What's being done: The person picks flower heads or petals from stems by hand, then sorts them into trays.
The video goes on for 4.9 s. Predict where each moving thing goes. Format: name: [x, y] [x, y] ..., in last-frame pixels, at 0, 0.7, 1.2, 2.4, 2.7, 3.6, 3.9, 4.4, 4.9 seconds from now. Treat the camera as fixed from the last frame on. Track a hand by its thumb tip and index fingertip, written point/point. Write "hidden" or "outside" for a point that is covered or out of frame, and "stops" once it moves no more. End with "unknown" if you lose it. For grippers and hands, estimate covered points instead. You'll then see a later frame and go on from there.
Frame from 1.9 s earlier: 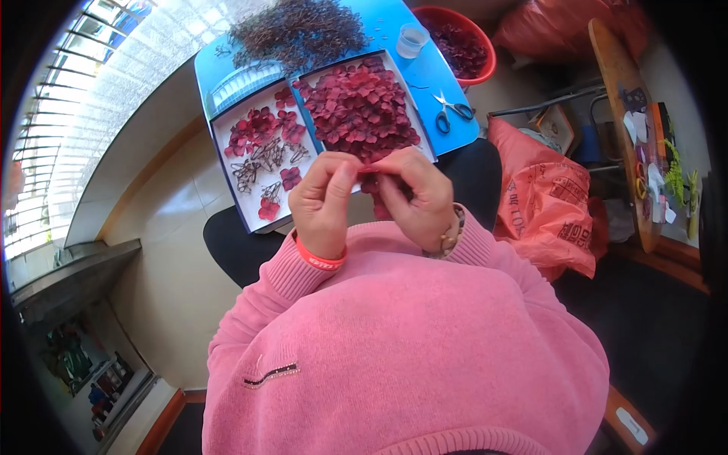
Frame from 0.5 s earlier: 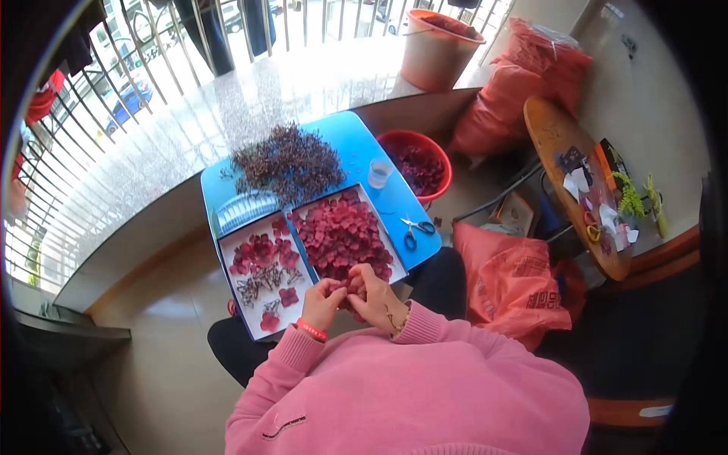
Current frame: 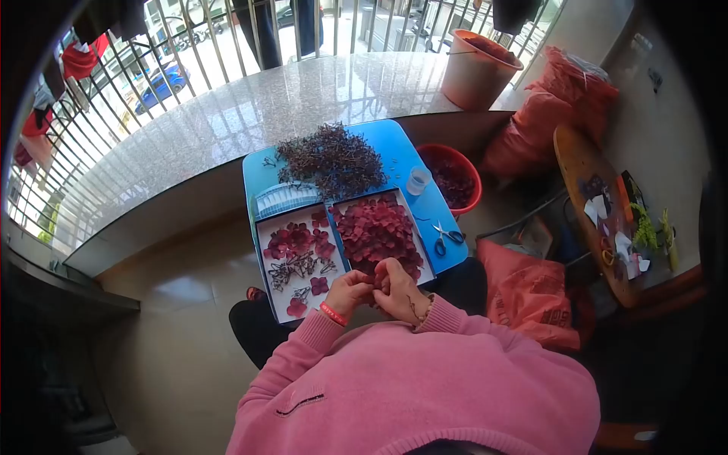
dark red flower sprig: [379, 289] [367, 294] [380, 301] [393, 298] [390, 297] [394, 295] [394, 300] [395, 298] [399, 284]
dark red flower petal: hidden hidden [353, 270] [372, 271] [375, 272] [388, 278] stops
left hand: [369, 286]/[369, 278] [354, 275]/[352, 273] [355, 270]/[354, 265] [366, 274]/[366, 268] [373, 277]/[374, 271] [385, 284]/[386, 282] [383, 287]/[392, 280] [385, 283]/[388, 274] [390, 287]/[385, 274]
right hand: [377, 291]/[378, 270] [363, 285]/[365, 286] [375, 292]/[373, 290] [383, 282]/[384, 283] [385, 281]/[384, 281] [392, 284]/[395, 280] stops

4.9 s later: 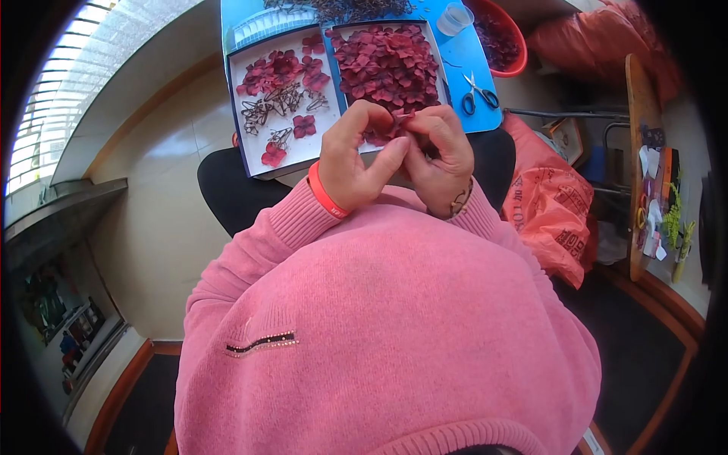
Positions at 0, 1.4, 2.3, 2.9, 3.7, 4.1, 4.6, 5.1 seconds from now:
dark red flower sprig: [412, 141] [401, 159] [394, 158] [393, 170] [421, 153] [420, 157] [421, 144] [424, 143]
dark red flower petal: hidden hidden hidden hidden hidden hidden [394, 88] [413, 101]
left hand: [396, 143]/[390, 121] [386, 137]/[390, 126] [358, 123]/[352, 117] [380, 140]/[380, 144] [386, 113]/[388, 101] [397, 96]/[398, 87] [394, 88]/[393, 84] [404, 103]/[402, 103]
right hand: [405, 133]/[405, 127] [405, 130]/[402, 125] [404, 135]/[408, 121] [392, 147]/[386, 143] [420, 139]/[422, 137] [421, 146]/[421, 143] [413, 124]/[411, 123] [418, 119]/[421, 119]

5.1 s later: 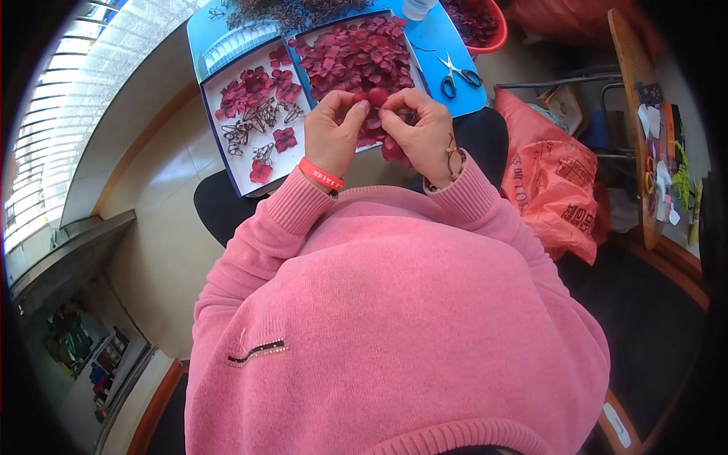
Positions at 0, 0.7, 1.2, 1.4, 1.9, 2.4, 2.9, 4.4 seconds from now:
dark red flower sprig: [394, 140] [384, 138] [396, 148] [396, 152] [396, 154] [393, 163] [393, 161] [378, 161]
dark red flower petal: [374, 99] [372, 108] [395, 110] [396, 113] [393, 122] [389, 128] [388, 125] [363, 124]
left hand: [365, 103]/[364, 103] [374, 114]/[372, 111] [379, 129]/[385, 117] [378, 130]/[382, 121] [378, 143]/[384, 131] [374, 145]/[380, 130] [369, 145]/[382, 130] [350, 133]/[352, 132]
right hand: [383, 116]/[386, 116] [382, 118]/[386, 118] [394, 124]/[397, 125] [394, 129]/[396, 124] [394, 135]/[396, 126] [393, 132]/[393, 127] [393, 130]/[388, 126] [376, 147]/[374, 139]

